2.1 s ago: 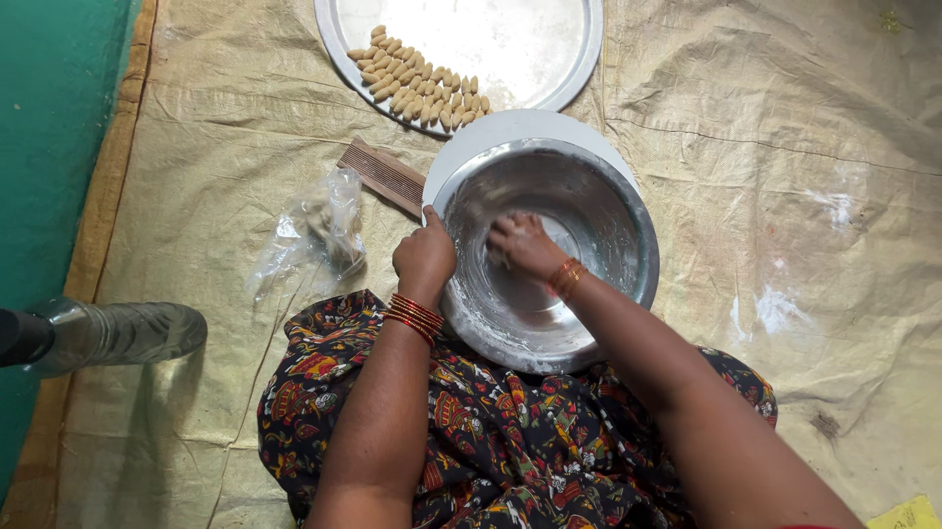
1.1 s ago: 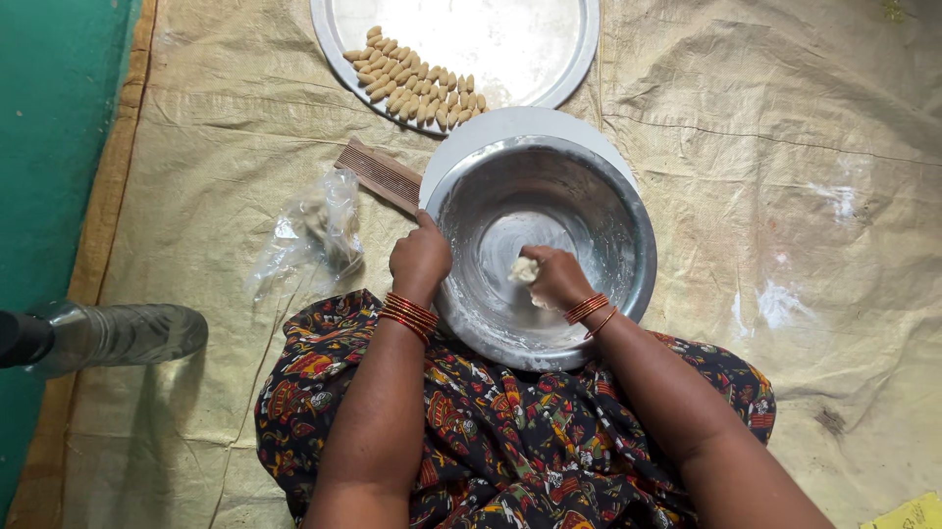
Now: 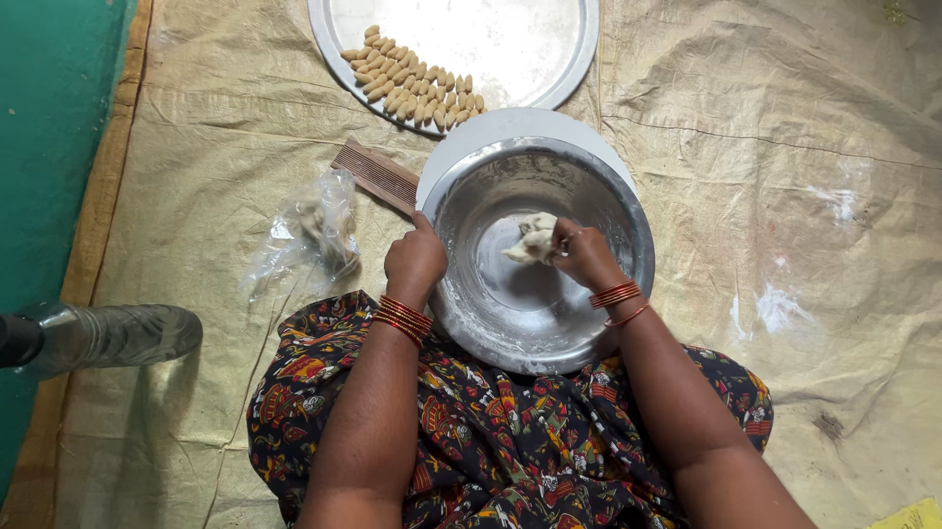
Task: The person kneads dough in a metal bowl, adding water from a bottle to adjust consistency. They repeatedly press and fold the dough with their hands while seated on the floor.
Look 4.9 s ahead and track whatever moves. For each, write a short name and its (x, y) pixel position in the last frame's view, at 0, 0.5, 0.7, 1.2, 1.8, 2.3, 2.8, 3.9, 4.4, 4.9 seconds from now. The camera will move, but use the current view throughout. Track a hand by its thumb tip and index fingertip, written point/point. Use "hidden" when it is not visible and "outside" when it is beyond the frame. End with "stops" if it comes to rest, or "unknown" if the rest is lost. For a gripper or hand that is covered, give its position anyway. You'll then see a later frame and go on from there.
lump of white dough: (533, 241) (526, 249) (519, 271) (548, 236) (529, 253) (511, 280) (540, 248) (530, 252) (531, 239) (530, 210)
right hand: (546, 262)/(554, 251) (504, 275)/(528, 212) (514, 287)/(518, 235) (541, 244)/(542, 232) (528, 256)/(536, 241) (513, 289)/(514, 258) (542, 272)/(546, 230) (525, 256)/(530, 241) (536, 258)/(537, 234) (536, 226)/(530, 216)

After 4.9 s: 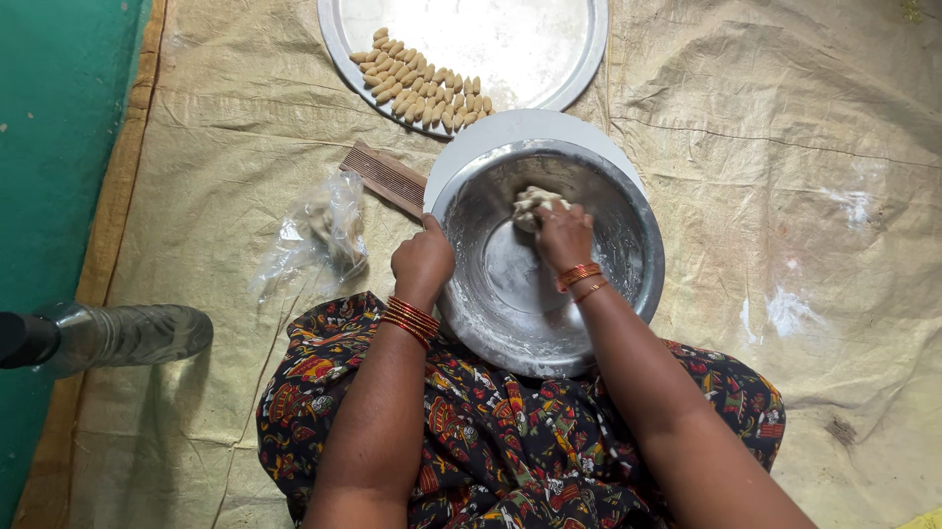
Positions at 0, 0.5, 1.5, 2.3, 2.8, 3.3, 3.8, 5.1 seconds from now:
lump of white dough: (536, 209) (500, 272) (531, 280) (557, 264) (534, 308) (536, 281) (575, 232) (535, 244)
right hand: (542, 225)/(535, 215) (510, 289)/(513, 286) (531, 303)/(537, 298) (573, 234)/(576, 217) (541, 332)/(510, 294) (538, 294)/(525, 275) (568, 238)/(571, 212) (555, 272)/(560, 265)

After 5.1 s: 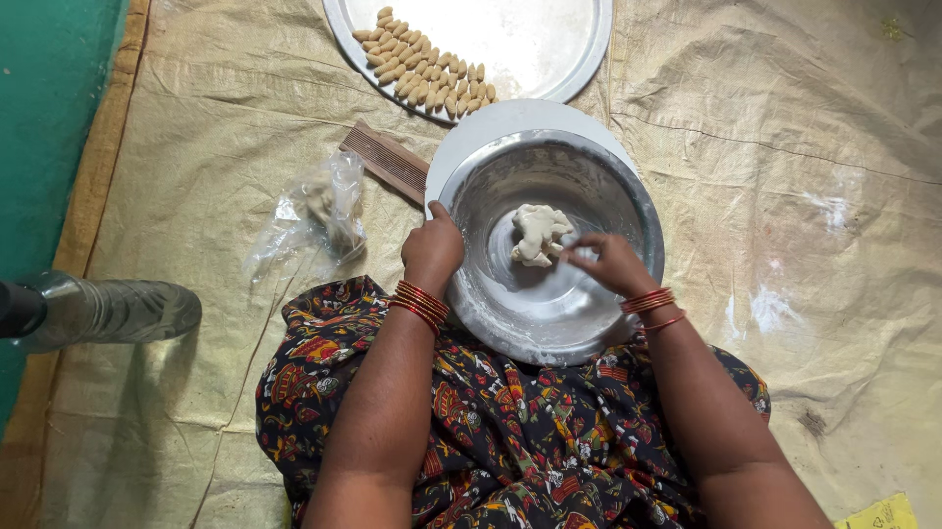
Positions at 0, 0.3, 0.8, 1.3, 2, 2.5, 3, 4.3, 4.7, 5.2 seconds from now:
lump of white dough: (539, 235) (522, 239) (509, 258) (494, 260) (535, 275) (542, 253) (529, 217) (522, 231) (499, 232) (566, 222)
right hand: (558, 263)/(562, 257) (518, 265)/(520, 205) (512, 256)/(506, 252) (493, 264)/(486, 263) (535, 299)/(524, 268) (533, 255)/(531, 249) (542, 250)/(546, 233) (506, 280)/(497, 217) (512, 259)/(493, 221) (568, 227)/(565, 222)

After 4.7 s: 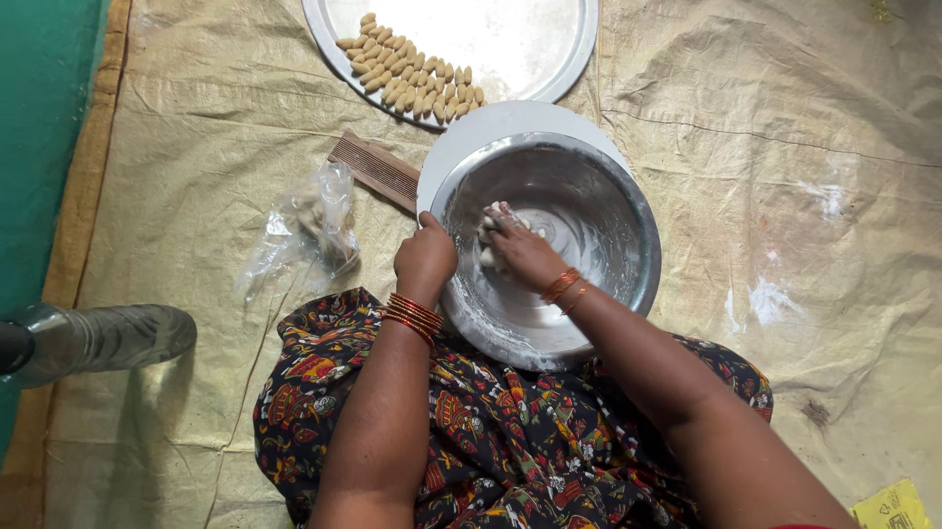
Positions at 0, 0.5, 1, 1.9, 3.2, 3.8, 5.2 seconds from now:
lump of white dough: (492, 235) (558, 222) (508, 267) (487, 235) (553, 252) (550, 274) (564, 278)
right hand: (505, 262)/(485, 225) (560, 228)/(558, 222) (501, 279)/(498, 264) (487, 239)/(480, 237) (546, 264)/(574, 210) (549, 258)/(539, 249) (564, 282)/(569, 266)

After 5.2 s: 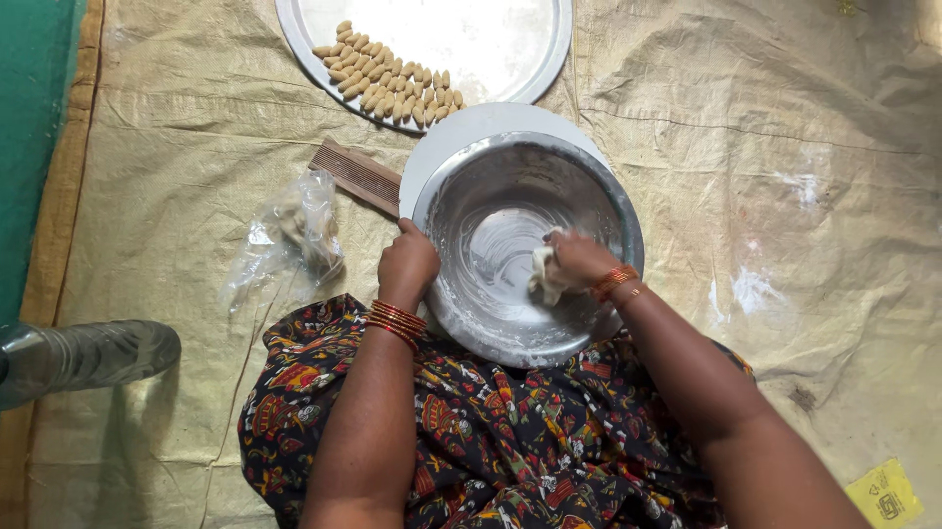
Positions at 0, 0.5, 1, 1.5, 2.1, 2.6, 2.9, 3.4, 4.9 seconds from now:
lump of white dough: (546, 275) (516, 278) (555, 248) (527, 217) (531, 221) (541, 250) (548, 228) (491, 278) (488, 283)
right hand: (546, 279)/(551, 263) (519, 283)/(504, 271) (536, 220)/(553, 227) (546, 250)/(536, 219) (544, 258)/(516, 211) (549, 249)/(535, 230) (544, 267)/(552, 219) (501, 288)/(497, 278) (497, 276)/(490, 270)

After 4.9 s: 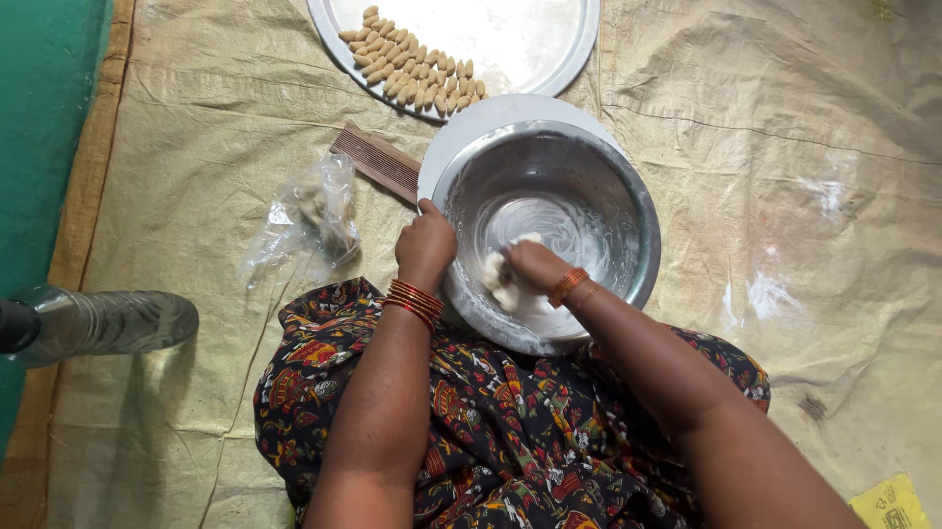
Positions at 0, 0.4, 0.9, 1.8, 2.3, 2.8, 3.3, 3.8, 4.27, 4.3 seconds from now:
lump of white dough: (503, 275) (550, 244) (529, 224) (512, 215) (561, 262) (537, 263) (562, 227) (555, 238) (549, 236) (542, 239)
left hand: (437, 227)/(418, 212) (442, 230)/(418, 214) (443, 231)/(421, 217) (437, 232)/(422, 220) (450, 231)/(422, 217) stops
right hand: (512, 268)/(506, 262) (563, 255)/(551, 245) (523, 241)/(553, 183) (513, 214)/(501, 196) (568, 268)/(541, 226) (546, 272)/(527, 258) (551, 244)/(556, 226) (556, 248)/(549, 223) (545, 247)/(563, 199) (532, 255)/(551, 206)

